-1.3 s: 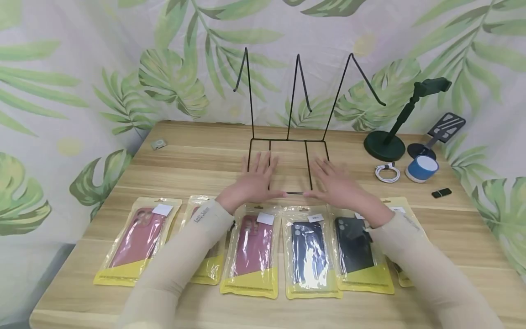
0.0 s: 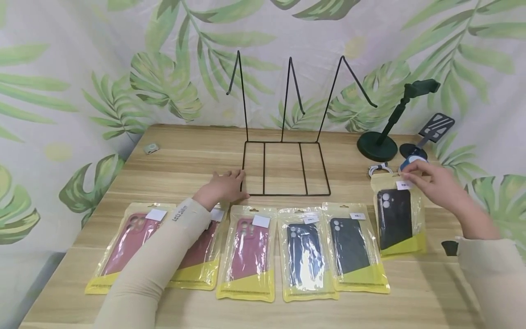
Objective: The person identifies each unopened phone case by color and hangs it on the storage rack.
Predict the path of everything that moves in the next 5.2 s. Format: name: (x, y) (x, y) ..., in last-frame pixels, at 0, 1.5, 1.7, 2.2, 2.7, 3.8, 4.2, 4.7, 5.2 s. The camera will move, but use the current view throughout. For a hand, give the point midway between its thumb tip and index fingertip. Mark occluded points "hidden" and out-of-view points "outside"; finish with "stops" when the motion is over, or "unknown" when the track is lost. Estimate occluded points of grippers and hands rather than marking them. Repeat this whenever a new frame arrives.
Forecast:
black phone case in yellow pouch: (398, 215) (356, 143) (353, 141) (346, 131) (339, 119) (330, 103) (331, 100) stops
right hand: (391, 175) (369, 105) (365, 104) (359, 96) (354, 87) (344, 70) (345, 64) (359, 119) (336, 197)

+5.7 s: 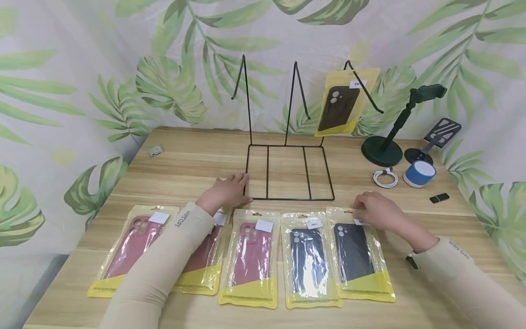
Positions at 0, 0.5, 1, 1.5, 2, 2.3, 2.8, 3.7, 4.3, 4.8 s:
black phone case in yellow pouch: (356, 253) (358, 241) (364, 218) (364, 179) (360, 143) (359, 148) (352, 135) (341, 118) (337, 111) (341, 112)
right hand: (343, 212) (349, 198) (366, 182) (375, 145) (377, 112) (375, 109) (367, 104) (357, 86) (354, 80) (363, 81)

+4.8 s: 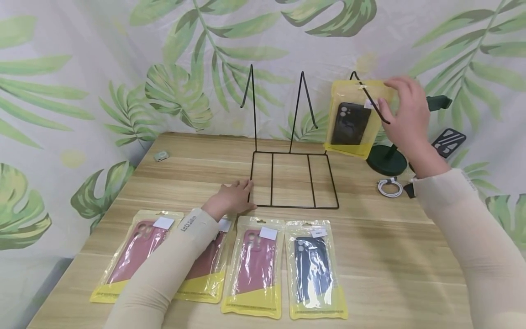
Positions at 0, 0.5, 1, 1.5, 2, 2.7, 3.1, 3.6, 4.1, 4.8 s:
black phone case in yellow pouch: (314, 269) (314, 269) (314, 269) (315, 270) (318, 257) (370, 174) (369, 154) (364, 149) (360, 135) (354, 129)
right hand: (370, 90) (366, 143) (319, 205) (308, 223) (317, 212) (391, 143) (393, 124) (383, 115) (375, 104) (372, 95)

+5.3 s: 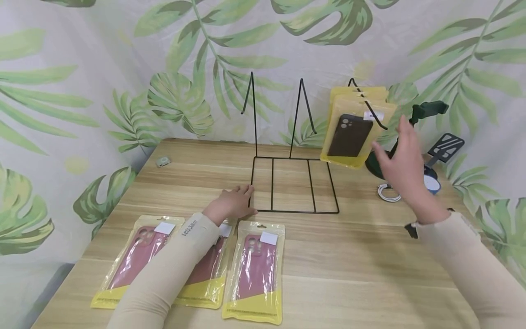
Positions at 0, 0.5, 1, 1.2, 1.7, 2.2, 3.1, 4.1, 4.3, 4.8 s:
pink phone case in yellow pouch: (256, 271) (256, 271) (256, 271) (256, 271) (257, 271) (266, 251) (313, 183) (306, 157) (305, 152) (303, 139)
right hand: (376, 129) (330, 200) (323, 204) stops

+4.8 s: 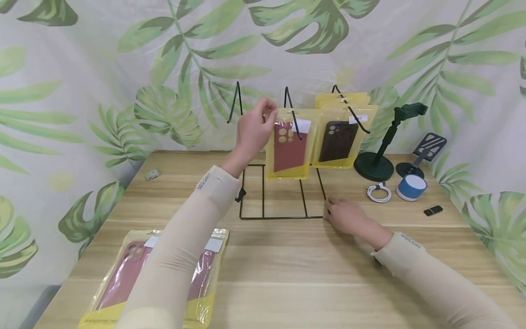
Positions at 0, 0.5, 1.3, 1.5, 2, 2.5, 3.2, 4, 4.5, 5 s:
pink phone case in yellow pouch: (289, 144) (289, 139) (288, 133) stops
pink phone case in yellow pouch: (200, 278) (200, 278) (200, 278) (200, 278) (200, 278) (200, 278) (190, 276) (200, 262) (220, 251) (260, 215)
left hand: (267, 110) (266, 106) (262, 104) (260, 110) (244, 160) (210, 209) (184, 231) (193, 212) (211, 198) (237, 176)

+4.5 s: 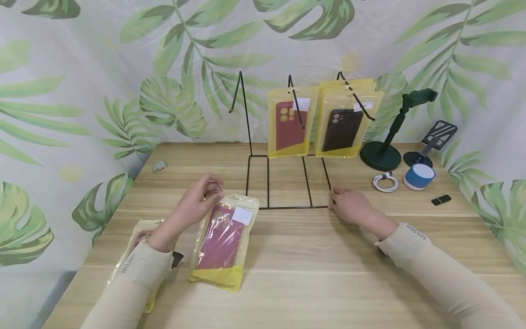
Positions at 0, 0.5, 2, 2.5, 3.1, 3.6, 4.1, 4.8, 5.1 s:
pink phone case in yellow pouch: (224, 239) (262, 202) (295, 157) (295, 141) (293, 129) (293, 129) stops
left hand: (215, 189) (240, 166) (274, 113) (273, 99) (271, 91) (263, 98) (242, 131) (172, 189) (150, 212)

